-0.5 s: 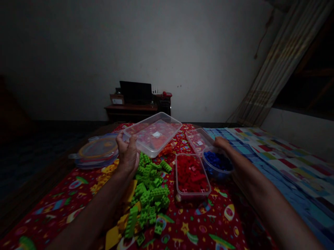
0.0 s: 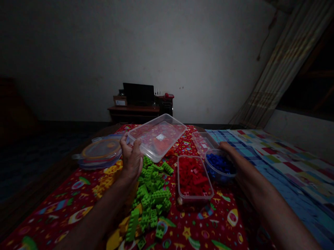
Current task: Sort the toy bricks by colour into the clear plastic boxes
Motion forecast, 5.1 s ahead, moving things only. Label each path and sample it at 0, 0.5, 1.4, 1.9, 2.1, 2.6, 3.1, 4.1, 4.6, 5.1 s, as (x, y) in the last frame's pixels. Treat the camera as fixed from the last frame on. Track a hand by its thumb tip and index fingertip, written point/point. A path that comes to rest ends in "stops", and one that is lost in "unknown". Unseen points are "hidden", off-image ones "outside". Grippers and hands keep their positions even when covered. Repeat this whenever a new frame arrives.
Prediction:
clear rectangular plastic box: (158, 136) (165, 129) (189, 138) (185, 141) (185, 142) (186, 145) stops
small clear plastic box: (162, 148) (162, 148) (162, 148) (162, 148) (162, 148) (159, 148) (154, 147) (137, 162) (131, 163) (124, 159)
bunch of yellow toy bricks: (115, 194) (115, 194) (115, 194) (115, 194) (115, 194) (114, 208) (112, 212) (71, 222) stops
bunch of orange toy bricks: (162, 149) (162, 149) (162, 149) (162, 149) (162, 149) (159, 148) (153, 148) (134, 167) (126, 182) (102, 205)
left hand: (139, 138)/(128, 131) (151, 136)/(139, 128) (116, 176)/(123, 169) (112, 179)/(121, 171) (118, 185)/(127, 171) (130, 192)/(140, 180) (133, 177)/(138, 170) (119, 184)/(130, 180) (133, 167)/(139, 157) (137, 171)/(145, 167)

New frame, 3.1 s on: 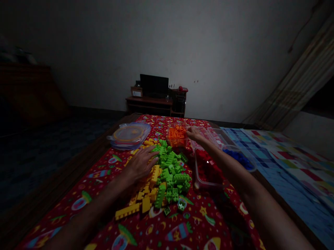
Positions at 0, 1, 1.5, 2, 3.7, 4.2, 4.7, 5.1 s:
small clear plastic box: (177, 136) (164, 148) (160, 147) (153, 143) (180, 133) stops
bunch of yellow toy bricks: (144, 183) (116, 213) stops
bunch of orange toy bricks: (177, 136) (164, 151) (160, 160) (148, 172) stops
left hand: (157, 159)/(160, 155) (150, 163)/(156, 161) (159, 150)/(164, 143) (162, 155)/(167, 152) (179, 202)/(185, 198) (177, 201)/(184, 198) (172, 187)/(180, 180) (163, 175)/(169, 163)
right hand: (187, 132)/(187, 136) (176, 141)/(173, 140) (173, 148)/(163, 144) (166, 153)/(156, 151) (185, 134)/(187, 130) (194, 132)/(193, 133) (225, 176)/(224, 179) (225, 171)/(220, 176)

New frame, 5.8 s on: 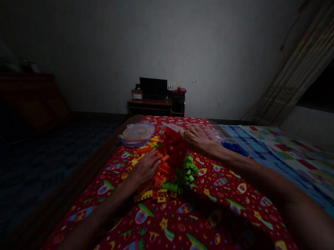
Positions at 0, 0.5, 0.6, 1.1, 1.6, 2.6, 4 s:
clear oblong plastic box: (175, 142) (168, 138) (168, 137) (170, 134) (185, 141) (214, 157) (214, 157)
bunch of red toy bricks: (175, 147) (172, 161) (175, 160) stops
left hand: (159, 162)/(162, 159) (173, 148)/(173, 143) (170, 152)/(172, 149) (171, 145)/(174, 142) (173, 150)/(176, 146) (174, 161)/(179, 156) (179, 180)/(187, 170)
right hand: (185, 139)/(178, 138) (172, 140)/(170, 141) (174, 141)/(170, 142) (180, 141)/(171, 139) unknown

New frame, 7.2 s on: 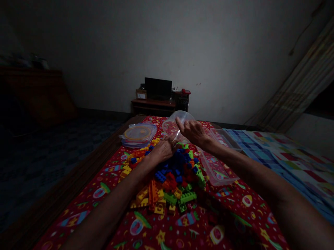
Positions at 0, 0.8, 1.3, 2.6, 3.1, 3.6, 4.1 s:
clear oblong plastic box: (217, 166) (217, 166) (217, 166) (219, 163) (221, 163) stops
round clear plastic bowl: (180, 127) (251, 154) hidden (245, 159) stops
bunch of orange toy bricks: (152, 190) (152, 190) (152, 190) (152, 190) (152, 190) (152, 190) (140, 165)
bunch of red toy bricks: (172, 179) (172, 179) (172, 179) (172, 179) (172, 179) (172, 179) (187, 177)
bunch of blue toy bricks: (175, 166) (175, 166) (175, 166) (175, 166) (175, 166) (175, 166) (167, 161)
right hand: (188, 129)/(176, 119) (274, 158)/(267, 153) unknown

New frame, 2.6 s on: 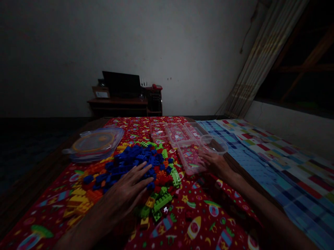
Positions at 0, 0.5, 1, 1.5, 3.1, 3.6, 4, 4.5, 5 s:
bunch of yellow toy bricks: (79, 201) (79, 201) (79, 201) (79, 201) (95, 231) (93, 238) (86, 249) (87, 245) (103, 219)
bunch of green toy bricks: (166, 192) (166, 192) (166, 192) (165, 197) (173, 193) (172, 199) (169, 199) (166, 195) (169, 177)
bunch of orange toy bricks: (95, 178) (95, 178) (95, 178) (91, 188) (123, 212) (126, 224) (116, 231) (112, 229) (124, 220)
bunch of red toy bricks: (158, 179) (158, 179) (158, 179) (160, 181) (143, 193) (141, 191) (142, 194) (134, 189) (136, 176)
bunch of blue toy bricks: (131, 164) (131, 164) (131, 164) (121, 175) (130, 177) (132, 180) (133, 182) (128, 185) (131, 170)
left hand: (141, 187)/(154, 180) (164, 219)/(177, 207) (154, 237)/(169, 226) (141, 201)/(149, 191) (87, 161)/(97, 156) (119, 159)/(119, 150) (125, 158)/(120, 140) outside/(75, 200) (122, 221)/(118, 191)
right hand: (202, 161)/(198, 157) (209, 156)/(202, 150) (179, 201)/(168, 202) (152, 155)/(151, 145) (135, 142)/(137, 143) (127, 145)/(127, 151) unknown

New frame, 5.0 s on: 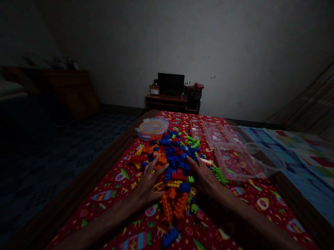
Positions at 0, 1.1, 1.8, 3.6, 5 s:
bunch of yellow toy bricks: (157, 181) (154, 181) (150, 178) (151, 182) (149, 179)
bunch of green toy bricks: (205, 171) (206, 168) (202, 171) (197, 175) (204, 176)
bunch of orange toy bricks: (169, 188) (166, 166) (165, 171) (164, 170) (166, 174)
bunch of red toy bricks: (177, 160) (179, 160) (180, 159) (181, 166) (186, 169)
bunch of blue toy bricks: (176, 153) (174, 150) (174, 147) (176, 157) (181, 168)
left hand: (165, 188)/(168, 165) (179, 231)/(189, 227) outside (163, 159)/(160, 140) (176, 142)/(175, 137)
right hand: (194, 179)/(188, 159) (191, 210)/(181, 196) (214, 205)/(212, 184) unknown

